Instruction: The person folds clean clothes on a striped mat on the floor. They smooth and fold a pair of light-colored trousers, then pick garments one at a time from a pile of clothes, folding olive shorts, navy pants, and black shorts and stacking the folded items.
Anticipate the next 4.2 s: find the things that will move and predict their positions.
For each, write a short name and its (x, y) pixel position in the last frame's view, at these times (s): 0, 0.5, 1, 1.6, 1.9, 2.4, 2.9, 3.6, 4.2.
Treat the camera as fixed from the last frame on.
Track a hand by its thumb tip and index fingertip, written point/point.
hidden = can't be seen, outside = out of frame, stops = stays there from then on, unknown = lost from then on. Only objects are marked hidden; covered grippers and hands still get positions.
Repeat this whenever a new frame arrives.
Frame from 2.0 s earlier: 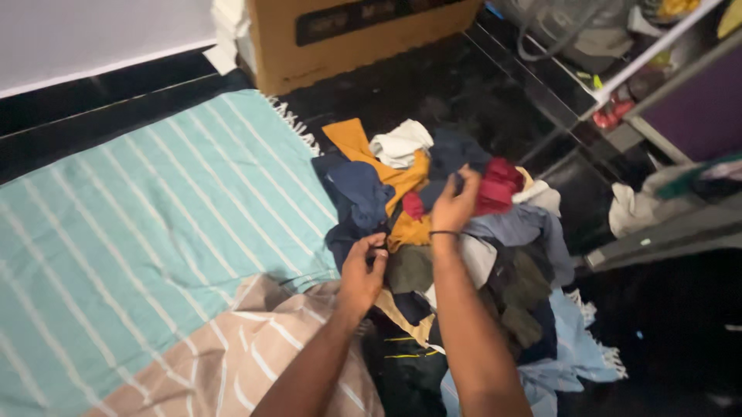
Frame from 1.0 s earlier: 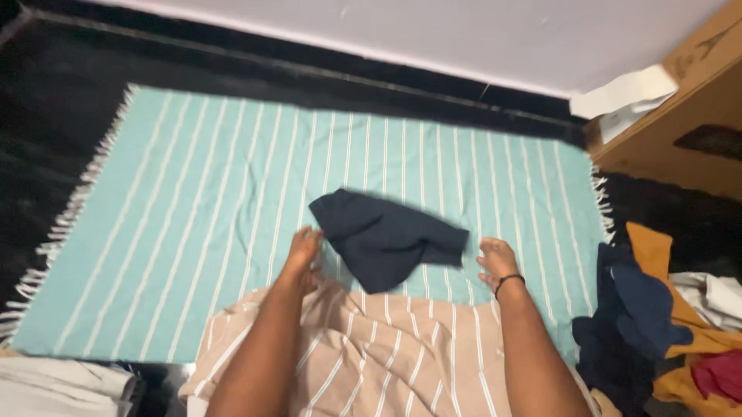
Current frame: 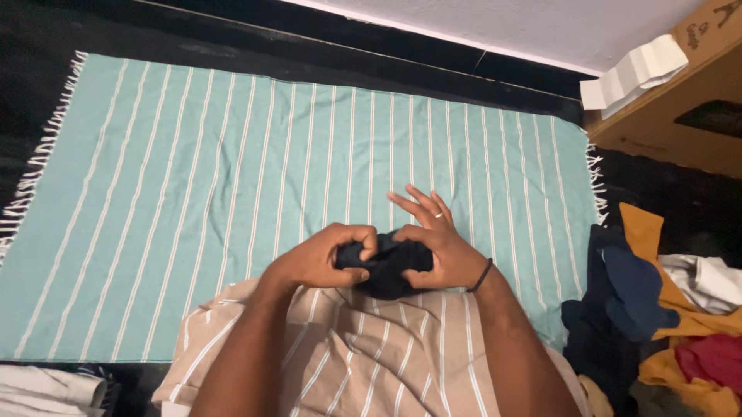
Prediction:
dark navy shorts: (386, 264) (361, 260) (358, 195) (351, 195) (383, 208) (389, 237) (376, 227) (381, 220) (381, 216)
left hand: (359, 279)/(360, 261) (329, 219)/(306, 211) (299, 264)/(281, 254) (315, 245)/(315, 231) (298, 217)/(294, 196) (293, 198)/(311, 176) (334, 291)/(340, 270) (366, 253)/(364, 253) (365, 240)/(386, 223)
right hand: (403, 275)/(400, 245) (425, 234)/(428, 223) (440, 257)/(446, 250) (428, 227)/(422, 212) (452, 205)/(464, 188) (489, 210)/(472, 187) (452, 281)/(445, 269) (386, 248)/(388, 236) (387, 238)/(390, 237)

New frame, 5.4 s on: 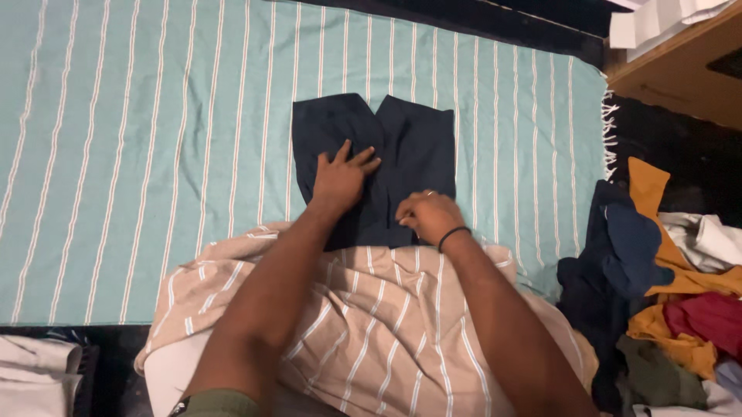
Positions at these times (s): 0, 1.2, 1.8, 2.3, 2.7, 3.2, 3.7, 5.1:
dark navy shorts: (380, 174) (383, 167) (417, 164) (418, 181) (389, 213) (397, 211) (402, 172) (389, 248)
left hand: (359, 177)/(379, 159) (353, 242)/(340, 195) (311, 149)/(325, 118) (333, 141)/(328, 116) (376, 196)/(373, 183) (337, 170)/(327, 156) (297, 133)/(292, 124) (384, 281)/(391, 128)
right hand: (404, 222)/(404, 217) (433, 212)/(439, 192) (523, 152)/(526, 137) (522, 155)/(533, 134) (407, 207)/(411, 151) (445, 192)/(451, 174) (507, 183)/(527, 176) (425, 224)/(403, 188)

